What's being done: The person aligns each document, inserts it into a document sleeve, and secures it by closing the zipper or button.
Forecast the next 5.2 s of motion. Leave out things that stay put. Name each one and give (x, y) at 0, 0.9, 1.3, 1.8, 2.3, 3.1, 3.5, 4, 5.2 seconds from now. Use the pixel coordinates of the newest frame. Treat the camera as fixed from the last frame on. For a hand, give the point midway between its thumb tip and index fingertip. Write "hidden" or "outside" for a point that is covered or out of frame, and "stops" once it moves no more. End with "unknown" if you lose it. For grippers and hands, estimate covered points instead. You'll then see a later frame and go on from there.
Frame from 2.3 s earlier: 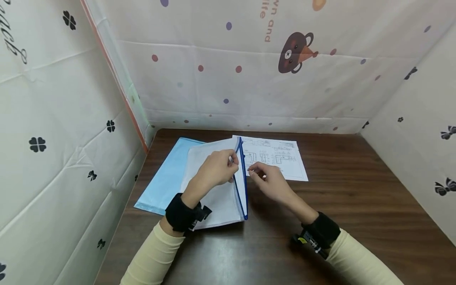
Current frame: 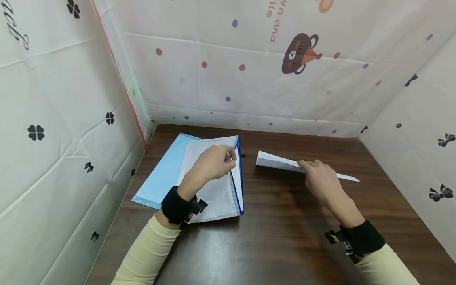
white sheet with technical drawing: (299, 166) (299, 149) (294, 156) (286, 161) (281, 168) (273, 180) (269, 184) stops
translucent white sleeve with blue zipper: (212, 180) (212, 181) (211, 181) (212, 182) (213, 182) (214, 182) (216, 182) (216, 184) (224, 189)
left hand: (234, 162) (235, 162) (236, 163) (237, 168) (238, 166) (240, 167) (242, 169) (243, 172) (253, 178)
right hand: (307, 167) (324, 149) (317, 155) (308, 161) (303, 167) (291, 182) (286, 184) (287, 179) (282, 168)

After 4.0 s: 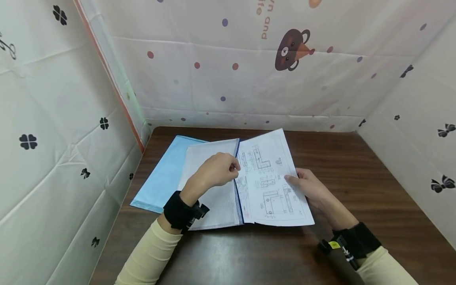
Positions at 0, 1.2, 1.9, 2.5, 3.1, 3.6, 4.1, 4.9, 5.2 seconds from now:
white sheet with technical drawing: (266, 181) (266, 179) (263, 184) (271, 185) (266, 185) (251, 202) (251, 200) (268, 155) (270, 144)
translucent white sleeve with blue zipper: (212, 185) (221, 189) (227, 187) (239, 191) (238, 193) (248, 199) (250, 198) (268, 155) (269, 151)
left hand: (239, 172) (250, 177) (258, 179) (272, 179) (271, 180) (278, 179) (277, 174) (242, 132) (243, 144)
right hand: (284, 177) (279, 166) (275, 175) (280, 171) (273, 171) (264, 176) unknown

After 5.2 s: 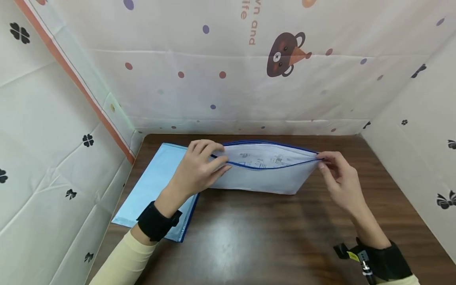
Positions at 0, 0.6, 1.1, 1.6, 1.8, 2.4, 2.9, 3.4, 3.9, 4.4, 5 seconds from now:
translucent white sleeve with blue zipper: (258, 170) (259, 169) (258, 168) (259, 168) (259, 168) (259, 173) (258, 173) (256, 172) (255, 177) stops
left hand: (229, 163) (215, 155) (207, 156) (204, 154) (205, 156) (206, 156) (206, 162) (225, 156) (226, 158) (218, 159) (203, 152)
right hand: (324, 160) (332, 157) (325, 162) (326, 161) (327, 162) (327, 162) (326, 165) (320, 154) (280, 161) (269, 164) (273, 170)

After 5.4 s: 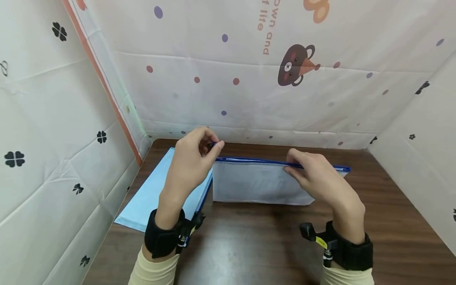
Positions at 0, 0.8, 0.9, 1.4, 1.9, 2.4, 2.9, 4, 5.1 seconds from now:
translucent white sleeve with blue zipper: (269, 180) (273, 186) (274, 189) (281, 187) (282, 186) (286, 184) (289, 185) (290, 182) (286, 180)
left hand: (221, 146) (233, 151) (237, 153) (238, 148) (253, 161) (256, 162) (258, 163) (243, 181) (241, 179)
right hand: (288, 172) (255, 162) (243, 167) (241, 174) (242, 181) (241, 178) (250, 170) (258, 172) (266, 168)

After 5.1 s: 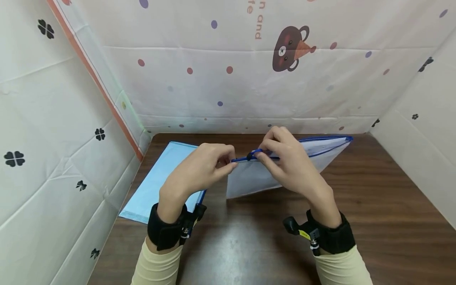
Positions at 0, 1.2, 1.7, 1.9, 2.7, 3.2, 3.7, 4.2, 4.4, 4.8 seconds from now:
translucent white sleeve with blue zipper: (281, 167) (275, 169) (271, 170) (270, 170) (262, 170) (259, 170) stops
left hand: (236, 169) (224, 163) (221, 162) (219, 162) (239, 154) (234, 154) (233, 154) stops
right hand: (260, 156) (280, 147) (284, 147) (283, 147) (271, 148) (271, 148) (272, 147) stops

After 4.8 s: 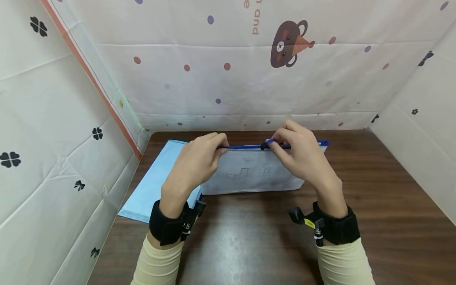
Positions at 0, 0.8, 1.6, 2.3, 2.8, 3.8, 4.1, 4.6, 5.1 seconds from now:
translucent white sleeve with blue zipper: (254, 169) (253, 164) (241, 160) (242, 159) (242, 159) (237, 156) (238, 152) (243, 150) (250, 155)
left hand: (228, 151) (227, 145) (218, 140) (215, 139) (212, 138) (201, 134) (196, 131) (205, 128) (226, 128)
right hand: (273, 144) (281, 142) (284, 141) (291, 140) (296, 136) (306, 130) (318, 123) (315, 118) (267, 137)

